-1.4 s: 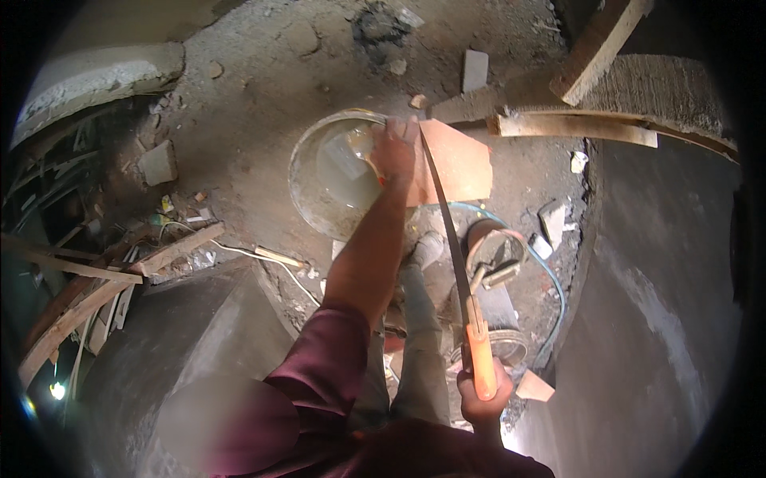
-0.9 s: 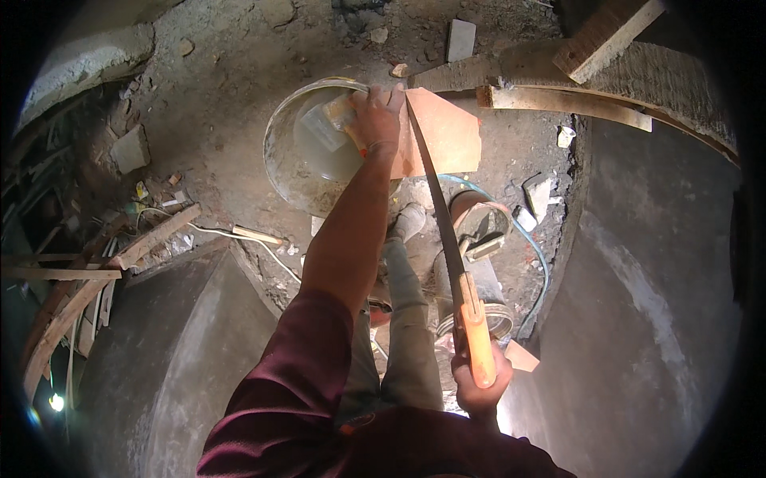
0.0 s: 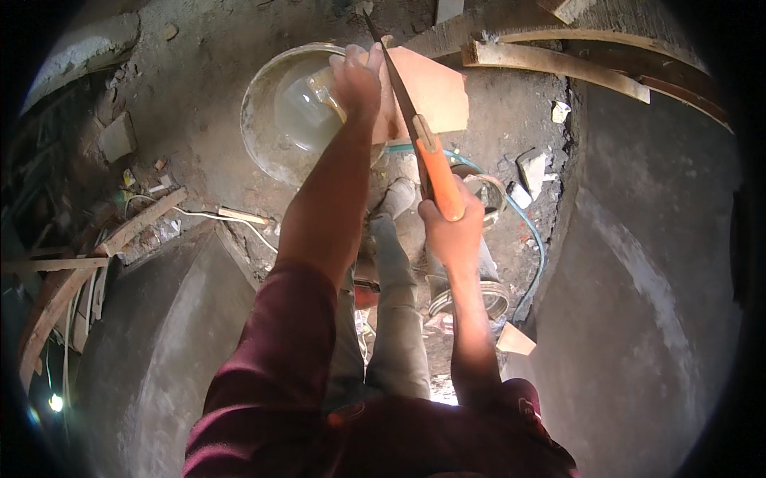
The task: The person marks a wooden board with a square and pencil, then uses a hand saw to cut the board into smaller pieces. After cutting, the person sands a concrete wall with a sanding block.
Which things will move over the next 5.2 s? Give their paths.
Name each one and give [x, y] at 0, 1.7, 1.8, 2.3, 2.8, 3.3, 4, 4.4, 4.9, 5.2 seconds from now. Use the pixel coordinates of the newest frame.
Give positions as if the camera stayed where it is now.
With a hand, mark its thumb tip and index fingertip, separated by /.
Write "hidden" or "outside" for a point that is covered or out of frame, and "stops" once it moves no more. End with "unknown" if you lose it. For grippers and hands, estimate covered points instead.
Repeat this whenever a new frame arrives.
hand saw with orange handle: [419, 134] [412, 148] [411, 149] [448, 250] [431, 200] [415, 130] [428, 139] [446, 229] [434, 211] [420, 137]
small wooden board: [405, 93] [395, 100] [394, 100] [390, 96] [393, 93] [392, 84] [393, 87] [398, 87] [389, 82] [392, 82]
left hand: [380, 49]/[359, 54] [383, 73]/[347, 74] [384, 72]/[348, 74] [376, 71]/[338, 77] [378, 72]/[340, 80] [374, 64]/[332, 70] [392, 78]/[351, 78] [392, 77]/[356, 80] [380, 76]/[342, 78] [384, 78]/[348, 80]
right hand: [425, 204]/[432, 192] [411, 222]/[418, 213] [410, 224]/[417, 215] [459, 339]/[458, 318] [438, 279]/[442, 264] [428, 195]/[433, 185] [435, 217]/[435, 204] [450, 317]/[454, 304] [443, 293]/[447, 279] [429, 205]/[434, 192]

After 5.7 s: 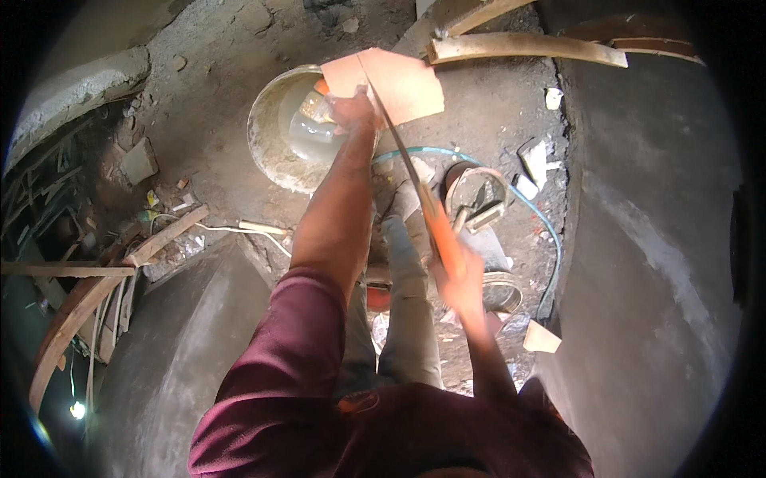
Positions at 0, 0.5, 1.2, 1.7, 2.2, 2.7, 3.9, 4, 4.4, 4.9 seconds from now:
hand saw with orange handle: [419, 189] [400, 131] [403, 143] [441, 246] [421, 205] [409, 139] [485, 428] [475, 436] [440, 460] [439, 429]
small wooden board: [377, 87] [379, 82] [374, 83] [380, 87] [376, 88] [355, 81] [424, 224] [429, 225] [514, 238] [508, 244]
left hand: [368, 87]/[335, 96] [370, 82]/[344, 91] [361, 85]/[328, 94] [367, 86]/[337, 93] [363, 86]/[333, 95] [365, 81]/[334, 87] [427, 213]/[428, 206] [434, 213]/[433, 211] [520, 235]/[523, 222] [502, 246]/[502, 237]
right hand: [436, 262]/[439, 248] [413, 187]/[416, 178] [418, 201]/[422, 190] [454, 325]/[456, 309] [432, 273]/[437, 258] [417, 187]/[421, 181] [440, 447]/[445, 441] [431, 452]/[435, 448] [410, 466]/[413, 467] [439, 428]/[440, 428]

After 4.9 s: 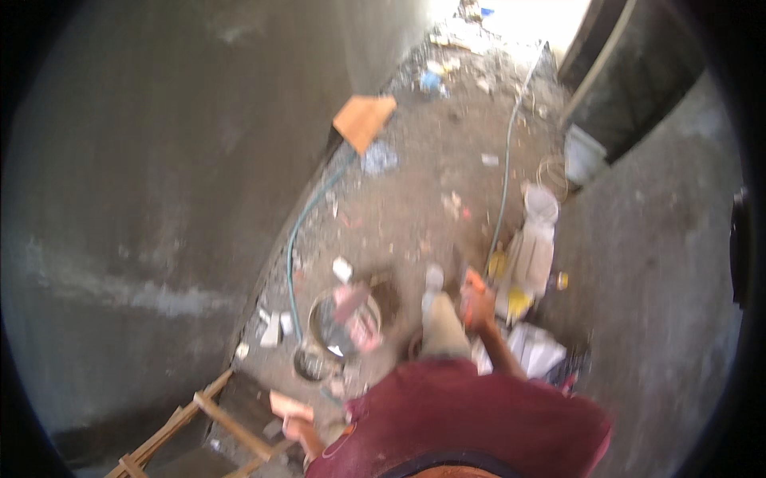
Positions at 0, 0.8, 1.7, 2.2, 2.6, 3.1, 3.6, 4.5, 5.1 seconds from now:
hand saw with orange handle: [468, 277] [486, 206] [405, 100] [397, 106] [391, 108] [383, 111] stops
small wooden board: [291, 407] [393, 236] [358, 128] [377, 75] [388, 31] outside outside outside outside
left hand: [292, 415]/[290, 416] [384, 228]/[380, 243] [367, 122]/[360, 135] [378, 70]/[368, 78] [389, 30]/[381, 34] outside outside outside outside
right hand: [460, 290]/[460, 285] [485, 167]/[486, 170] [399, 67]/[405, 70] [383, 70]/[390, 75] [395, 30]/[394, 36] outside outside outside outside

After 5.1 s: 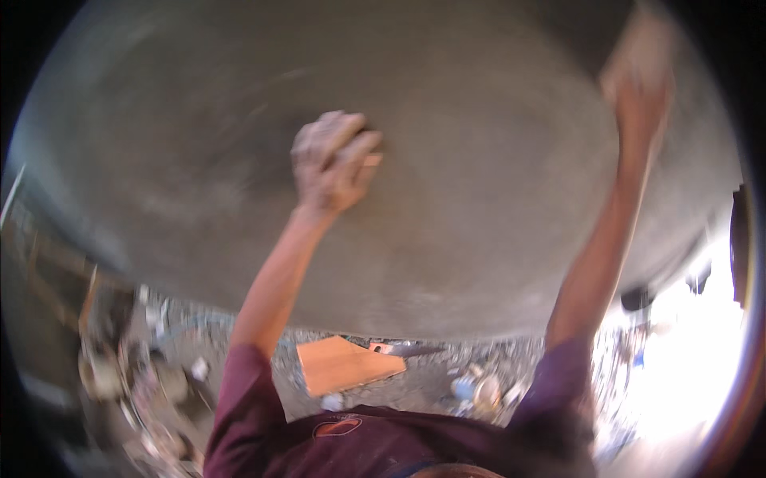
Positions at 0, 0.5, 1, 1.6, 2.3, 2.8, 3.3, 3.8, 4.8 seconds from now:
small wooden board: [640, 50] [352, 361] [278, 385] [233, 418] [210, 444] [155, 457] [144, 459] [141, 452] [115, 453]
left hand: [377, 156]/[378, 141] [340, 384]/[327, 362] [286, 414]/[271, 389] [210, 415]/[215, 408] [189, 451]/[196, 448] [148, 463]/[152, 457] [148, 470]/[155, 468] [140, 462]/[150, 461] [116, 460]/[120, 460]
right hand: [601, 105]/[626, 103] [355, 377]/[363, 362] [286, 398]/[294, 366] [238, 427]/[230, 402] [209, 441]/[212, 441] [150, 455]/[160, 456] [133, 456]/[142, 456] [132, 446]/[136, 444] [108, 450]/[112, 448]

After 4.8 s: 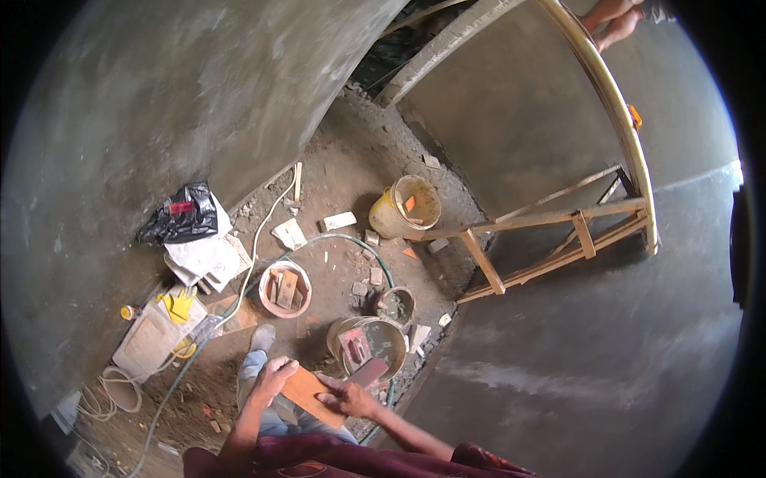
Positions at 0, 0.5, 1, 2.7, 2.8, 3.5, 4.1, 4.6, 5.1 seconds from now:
small wooden board: [314, 396] [271, 378] [305, 376] outside outside hidden hidden hidden hidden
left hand: [296, 363]/[294, 373] [239, 356]/[241, 362] [283, 346]/[286, 352] outside outside outside outside stops
right hand: [323, 393]/[321, 371] [549, 98]/[548, 105] [334, 327]/[333, 310] outside outside unknown

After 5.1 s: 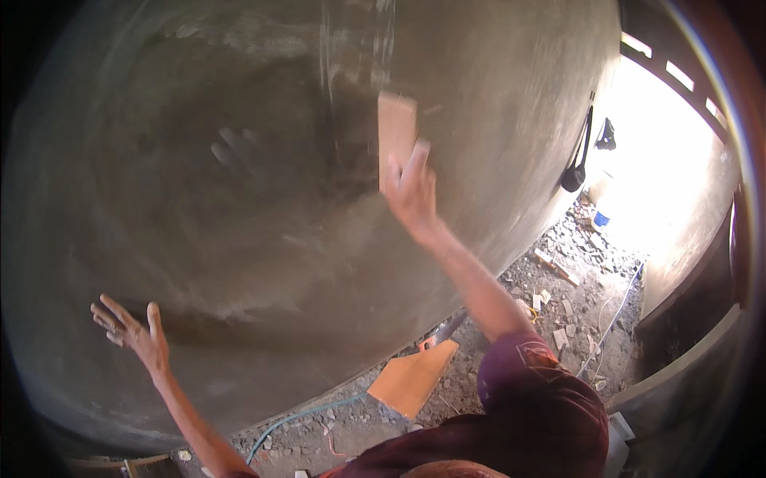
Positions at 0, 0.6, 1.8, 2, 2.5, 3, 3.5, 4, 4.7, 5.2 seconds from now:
small wooden board: [397, 143] [422, 140] [376, 332] [363, 331] hidden [54, 210] [56, 204] [57, 187] hidden hidden
left hand: [153, 304]/[103, 300] [251, 208]/[216, 179] [371, 357]/[342, 327] [353, 367]/[322, 339] unknown
right hand: [395, 139]/[422, 113] [416, 151]/[430, 133] [380, 330]/[376, 316] [369, 326]/[362, 311] [381, 165]/[405, 137] [385, 167]/[391, 152] stops

